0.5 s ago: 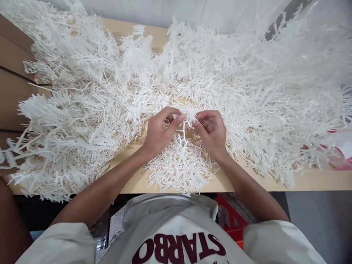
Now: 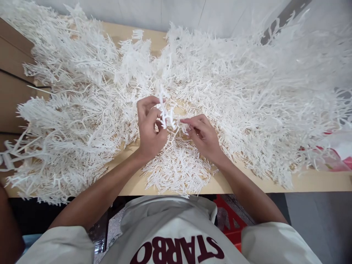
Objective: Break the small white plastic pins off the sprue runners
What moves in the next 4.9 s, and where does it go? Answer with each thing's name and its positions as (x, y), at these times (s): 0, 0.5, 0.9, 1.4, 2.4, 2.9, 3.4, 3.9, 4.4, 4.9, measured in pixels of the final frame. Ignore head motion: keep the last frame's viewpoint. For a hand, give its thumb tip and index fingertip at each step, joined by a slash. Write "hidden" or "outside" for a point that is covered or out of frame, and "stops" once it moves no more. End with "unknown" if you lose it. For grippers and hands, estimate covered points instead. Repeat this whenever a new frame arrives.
small white plastic pin sprig: hidden (191, 124) (190, 124) (189, 130) (183, 132) (185, 132) (190, 132) (187, 130) (185, 131) (182, 121)
left hand: (167, 117)/(167, 114) (158, 110)/(170, 120) (189, 127)/(183, 118) (187, 132)/(187, 129) (185, 130)/(185, 129) (184, 129)/(184, 129) (187, 133)/(188, 130) (185, 131)/(188, 127) (186, 132)/(188, 131) (183, 121)/(184, 121)
right hand: (191, 128)/(182, 120) (195, 123)/(192, 121) (190, 131)/(194, 117) (190, 127)/(188, 127) (186, 135)/(189, 141) (186, 134)/(187, 138) (194, 125)/(194, 132) (189, 129)/(190, 130) (189, 131)/(194, 140) (201, 122)/(199, 120)

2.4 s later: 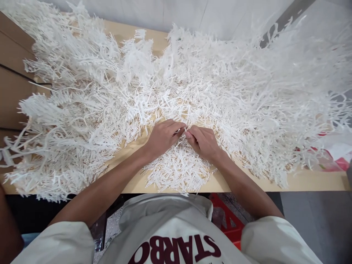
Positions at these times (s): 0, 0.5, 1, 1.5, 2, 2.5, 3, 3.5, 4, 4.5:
small white plastic pin sprig: (184, 131) (186, 131) (191, 131) (188, 129) (186, 130) (183, 120) (186, 131) (183, 121) (186, 131) (188, 130)
left hand: (185, 129)/(185, 128) (185, 128)/(185, 128) (188, 132)/(189, 130) (186, 130)/(189, 126) (187, 131)/(188, 131) (184, 120)/(185, 121) (187, 131)/(187, 130) (185, 120)/(184, 122) (179, 129)/(187, 128) (186, 131)/(186, 129)
right hand: (187, 134)/(190, 140) (187, 133)/(188, 137) (194, 125)/(195, 131) (190, 128)/(191, 130) (190, 130)/(195, 139) (202, 121)/(200, 119) (190, 131)/(194, 135) (195, 133)/(194, 134) (190, 129)/(190, 128) (192, 131)/(194, 134)

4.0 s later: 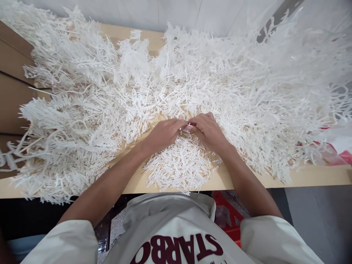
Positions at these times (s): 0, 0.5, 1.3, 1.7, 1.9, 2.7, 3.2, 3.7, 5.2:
small white plastic pin sprig: (185, 129) (187, 128) (184, 122) (184, 125) (184, 126) (187, 128) (180, 118) (185, 127) (184, 126)
left hand: (178, 127)/(186, 126) (185, 129)/(185, 127) (183, 122)/(185, 123) (189, 132)/(188, 125) (188, 128)/(188, 124) (185, 129)/(182, 130) (181, 120)/(181, 120) (183, 129)/(181, 129) (184, 127)/(184, 124)
right hand: (188, 127)/(189, 126) (191, 129)/(193, 132) (188, 125)/(188, 121) (187, 128)/(186, 122) (189, 126)/(187, 124) (190, 129)/(193, 134) (196, 121)/(193, 117) (189, 129)/(188, 130) (186, 129)/(191, 132)

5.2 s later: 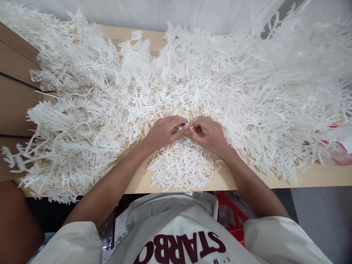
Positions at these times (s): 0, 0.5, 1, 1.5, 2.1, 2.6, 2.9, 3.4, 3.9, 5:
small white plastic pin sprig: (186, 127) (186, 129) (186, 131) (181, 119) (183, 116) (185, 123) hidden hidden hidden hidden
white branched plastic sprue runner: hidden hidden hidden hidden hidden hidden (188, 118) (186, 119) (184, 117) (178, 125)
left hand: (186, 128)/(186, 125) (187, 127)/(186, 126) (185, 127)/(184, 127) (182, 120)/(181, 121) (181, 116)/(179, 122) (182, 125)/(185, 119) (185, 126)/(182, 111) (183, 120)/(175, 107) (178, 118)/(187, 112) (178, 114)/(178, 113)
right hand: (188, 129)/(193, 133) (185, 134)/(187, 136) (185, 142)/(189, 146) (192, 123)/(191, 116) (176, 163)/(183, 165) (187, 128)/(187, 125) (197, 120)/(195, 122) (187, 129)/(188, 118) (199, 125)/(189, 121) (196, 121)/(208, 103)

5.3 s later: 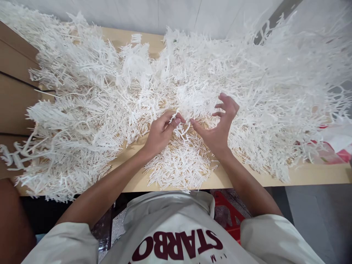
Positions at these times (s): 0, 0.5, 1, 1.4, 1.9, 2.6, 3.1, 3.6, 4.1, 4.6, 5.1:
white branched plastic sprue runner: (180, 126) (179, 128) (156, 128) hidden hidden hidden hidden hidden hidden hidden hidden
clump of white plastic pins: (197, 104) (203, 109) (226, 102) (211, 110) (187, 120) (183, 119) (183, 119) (183, 123) (181, 125) (177, 116) (182, 123)
left hand: (181, 119)/(185, 121) (180, 117)/(184, 121) (161, 105)/(166, 115) (174, 117)/(186, 139) (188, 129)/(188, 116) (187, 127)/(172, 133) (187, 125)/(176, 132) (189, 128)/(184, 127) (186, 124)/(176, 132) (183, 119)/(171, 126) (186, 124)/(175, 133)
right hand: (194, 121)/(219, 96) (194, 118)/(194, 116) (228, 103)/(235, 88) (215, 110)/(210, 101) (194, 122)/(193, 106) (190, 127)/(187, 116) (189, 133)/(191, 118) (187, 130)/(187, 114) (187, 137)/(184, 130) (192, 122)/(193, 122) (186, 131)/(194, 137)

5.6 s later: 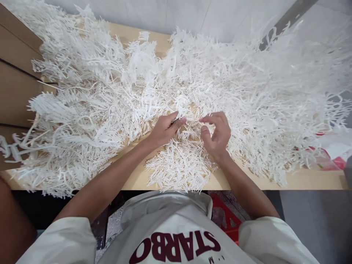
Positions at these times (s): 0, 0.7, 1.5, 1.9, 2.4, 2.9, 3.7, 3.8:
clump of white plastic pins: (181, 114) (182, 111) (185, 124) (185, 124) (180, 120) (182, 124) stops
left hand: (189, 121)/(176, 130) (185, 114)/(174, 124) (191, 128)/(185, 129) (185, 125)/(185, 126) (190, 123)/(174, 130) (190, 127)/(187, 129) (187, 128)/(188, 128) (186, 128)/(187, 130)
right hand: (202, 130)/(198, 126) (188, 150)/(197, 159) (191, 127)/(191, 126) (190, 131)/(188, 133) (206, 116)/(209, 111) (195, 122)/(195, 123) (191, 127)/(190, 126) (191, 131)/(191, 132)

